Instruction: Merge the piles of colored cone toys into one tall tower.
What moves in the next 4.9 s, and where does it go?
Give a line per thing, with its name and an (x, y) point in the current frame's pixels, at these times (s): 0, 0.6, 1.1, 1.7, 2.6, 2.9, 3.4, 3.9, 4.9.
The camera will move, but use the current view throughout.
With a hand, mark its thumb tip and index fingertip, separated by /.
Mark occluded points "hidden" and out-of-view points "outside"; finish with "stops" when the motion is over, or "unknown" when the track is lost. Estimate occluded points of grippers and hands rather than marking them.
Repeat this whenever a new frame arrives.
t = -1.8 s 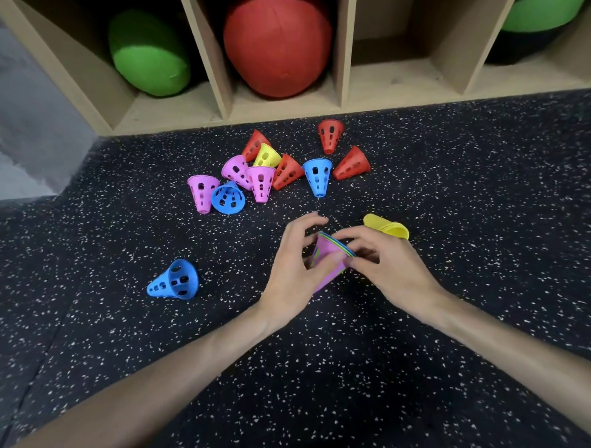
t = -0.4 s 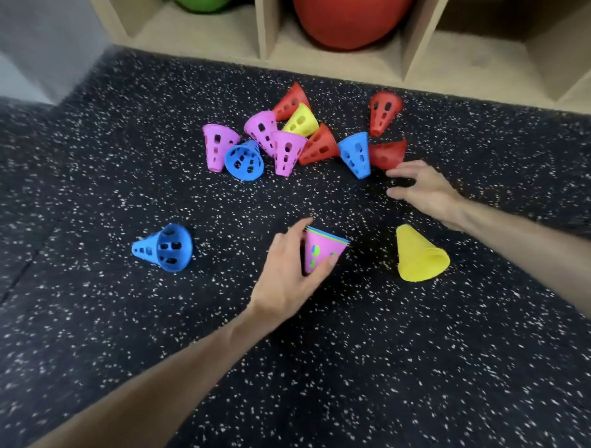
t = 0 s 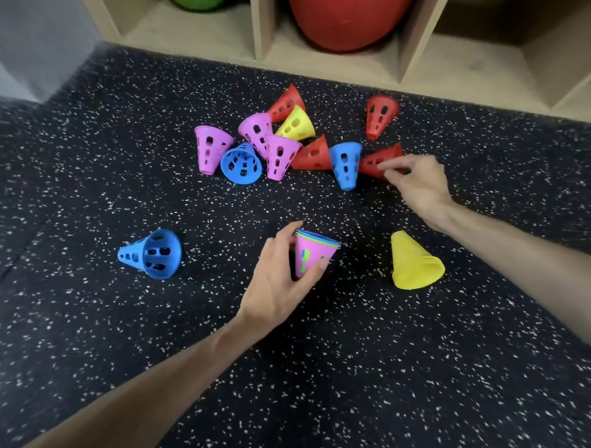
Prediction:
small cone stack with pink outer cone: (313, 252) (309, 248) (290, 218) (291, 218) (288, 216) (289, 215) (297, 217) (310, 219) hidden
red perforated cone: (380, 162) (315, 225) hidden hidden hidden hidden hidden hidden hidden
yellow perforated cone: (296, 125) (296, 125) (296, 125) (296, 125) (305, 129) (311, 182) (301, 201) hidden hidden
left hand: (323, 258)/(297, 222) (320, 255)/(291, 217) (296, 222)/(277, 190) (290, 214)/(270, 189) (290, 210)/(268, 186) (292, 212)/(269, 189) (298, 227)/(274, 191) (310, 241)/(288, 195) unknown
right hand: (387, 171)/(378, 162) (329, 237)/(317, 225) (333, 198)/(316, 188) (316, 149)/(301, 134) (320, 122)/(311, 99) (323, 178)/(313, 159) (312, 221)/(303, 205) (329, 229)/(328, 212) unknown

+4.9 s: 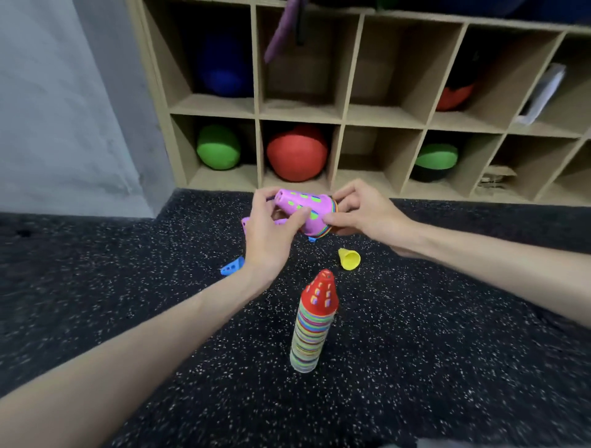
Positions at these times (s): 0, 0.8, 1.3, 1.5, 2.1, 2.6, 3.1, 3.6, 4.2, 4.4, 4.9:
small cone stack with pink outer cone: (308, 211) (327, 280) (322, 291) (321, 295) (321, 295) (321, 295) hidden hidden hidden hidden hidden
blue perforated cone: (233, 267) (233, 267) (233, 267) (233, 267) (237, 267) (240, 268) (253, 264) (272, 258) stops
left hand: (305, 214)/(286, 196) (338, 277)/(331, 250) (333, 290)/(329, 267) (325, 262)/(324, 246) (267, 254)/(257, 244) (246, 276)/(236, 254) (261, 264)/(247, 251) (277, 255)/(261, 246) (273, 258)/(258, 252) stops
right hand: (321, 218)/(333, 201) (349, 303)/(341, 279) (354, 311)/(343, 282) (349, 280)/(339, 256) (329, 245)/(322, 233) (340, 266)/(333, 257) (339, 267)/(332, 261) (320, 229)/(314, 227) (288, 230)/(282, 227) (286, 227)/(280, 221) (291, 230)/(287, 224)

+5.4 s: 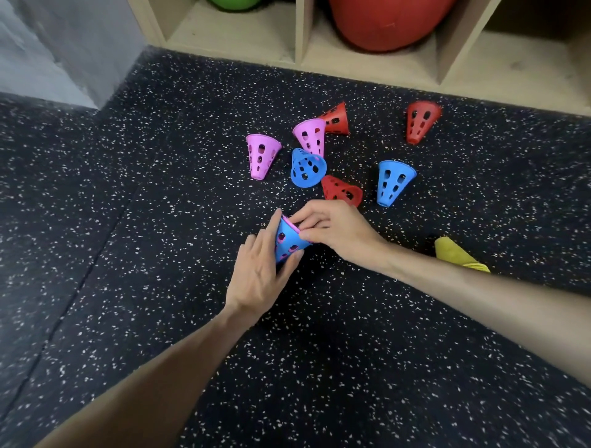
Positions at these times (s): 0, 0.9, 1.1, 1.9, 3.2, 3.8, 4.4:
blue perforated cone: (289, 240) (288, 239) (288, 238) (288, 239) (347, 265) (406, 283) hidden
red perforated cone: (342, 190) (324, 191) (321, 194) (290, 224) hidden hidden hidden
stack of solid yellow cones: (458, 254) (458, 254) (458, 254) (458, 254) (458, 295) (469, 263) hidden
left hand: (298, 248)/(274, 210) (295, 246)/(271, 212) (295, 245)/(271, 211) (292, 245)/(269, 207) (357, 282)/(342, 235) (433, 338)/(437, 254) unknown
right hand: (304, 233)/(292, 222) (339, 201)/(325, 190) (341, 201)/(328, 175) (302, 229)/(287, 235) (479, 284)/(453, 275) (512, 293)/(497, 262) unknown

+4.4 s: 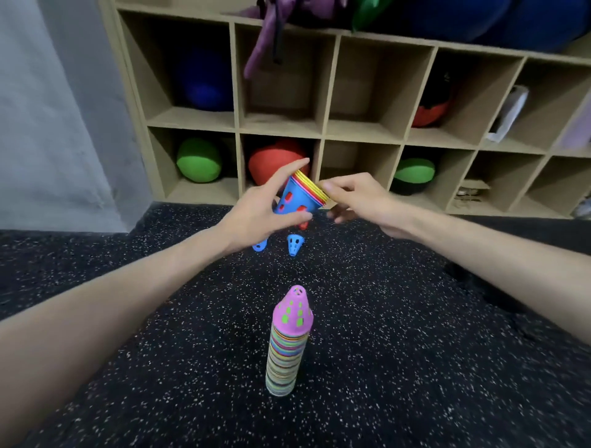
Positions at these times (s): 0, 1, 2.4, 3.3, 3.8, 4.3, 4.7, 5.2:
blue perforated cone: (297, 199) (287, 250) (294, 300) (296, 313) (296, 313) hidden hidden hidden
stack of solid yellow cones: (312, 187) (320, 253) hidden hidden hidden hidden hidden hidden
left hand: (310, 217)/(308, 161) (298, 268)/(293, 238) (302, 312)/(296, 284) (278, 233)/(268, 221) (266, 256)/(256, 249) (264, 262)/(253, 250) (259, 274)/(251, 266) (258, 273)/(251, 268)
right hand: (323, 186)/(312, 190) (316, 268)/(313, 215) (324, 320)/(316, 293) (304, 233)/(298, 222) (293, 248)/(288, 243) (290, 251)/(285, 241) (297, 247)/(294, 233) (297, 243)/(296, 238)

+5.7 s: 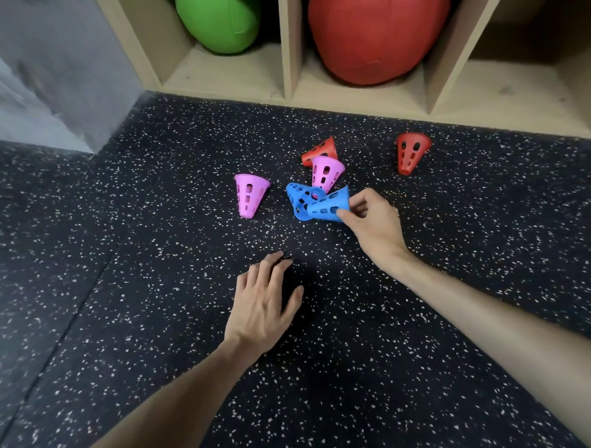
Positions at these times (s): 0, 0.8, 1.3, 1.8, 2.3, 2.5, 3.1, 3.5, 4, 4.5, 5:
blue perforated cone: (331, 206) (309, 200) (310, 204) (311, 263) (309, 268) (300, 269) (300, 268) (300, 268) hidden hidden hidden
blue perforated cone: (301, 199) (301, 199) (293, 196) (297, 268) (297, 276) (293, 280) (291, 282) (292, 283) (290, 277) (293, 274) (294, 273)
red perforated cone: (412, 152) (412, 152) (412, 152) (412, 152) (412, 152) (412, 152) (409, 151) (380, 191) (292, 254) (302, 261) (301, 260)
pink perforated cone: (325, 173) (325, 173) (325, 173) (325, 173) (325, 173) (325, 173) (325, 173) (325, 173) (325, 173) (322, 172) (309, 190)
left hand: (297, 286)/(286, 262) (299, 285)/(288, 263) (299, 285)/(289, 264) (298, 283)/(272, 242) (302, 288)/(285, 244) (302, 285)/(279, 250) (301, 284)/(278, 252) (301, 283)/(277, 251) (294, 278)/(265, 237) stops
right hand: (341, 211)/(346, 208) (300, 207)/(320, 195) (303, 202)/(291, 183) (300, 247)/(292, 245) (305, 260)/(301, 258) (344, 209)/(338, 203) (394, 162)/(408, 126) (385, 175)/(384, 173) (299, 260)/(295, 258) (322, 177)/(316, 150) (319, 186)/(311, 186)

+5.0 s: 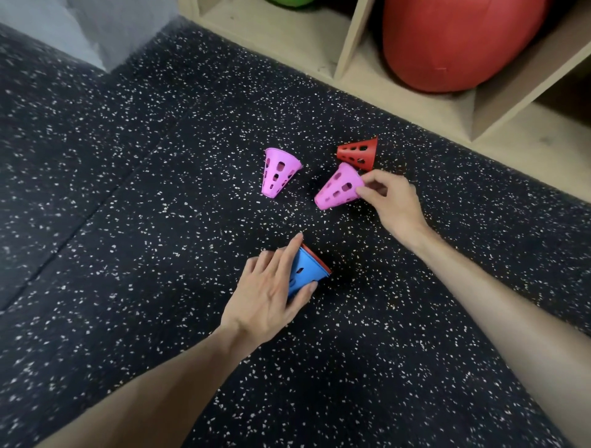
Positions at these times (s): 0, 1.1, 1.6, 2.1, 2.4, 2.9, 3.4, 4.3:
blue perforated cone: (306, 270) (307, 270) (306, 273) (309, 272) (308, 271) (309, 272) (308, 271) (389, 258)
pink perforated cone: (340, 187) (317, 258) (317, 259) hidden hidden hidden hidden hidden
red perforated cone: (359, 153) (359, 153) (336, 234) (321, 257) (319, 258) (320, 259) (320, 257) hidden
pink perforated cone: (279, 170) (279, 170) (279, 170) (279, 170) (279, 170) (306, 170) (321, 242) (415, 244)
left hand: (311, 277)/(293, 229) (312, 279)/(293, 231) (312, 280)/(294, 233) (313, 282)/(295, 233) (315, 280)/(294, 233) (314, 281)/(294, 234) (312, 281)/(293, 232) (391, 277)/(385, 213)
right hand: (358, 187)/(350, 185) (356, 179)/(358, 155) (352, 230)/(346, 202) (328, 255)/(314, 244) (305, 175)/(297, 144) (322, 173)/(314, 170) (340, 237)/(322, 231) (416, 271)/(396, 239)

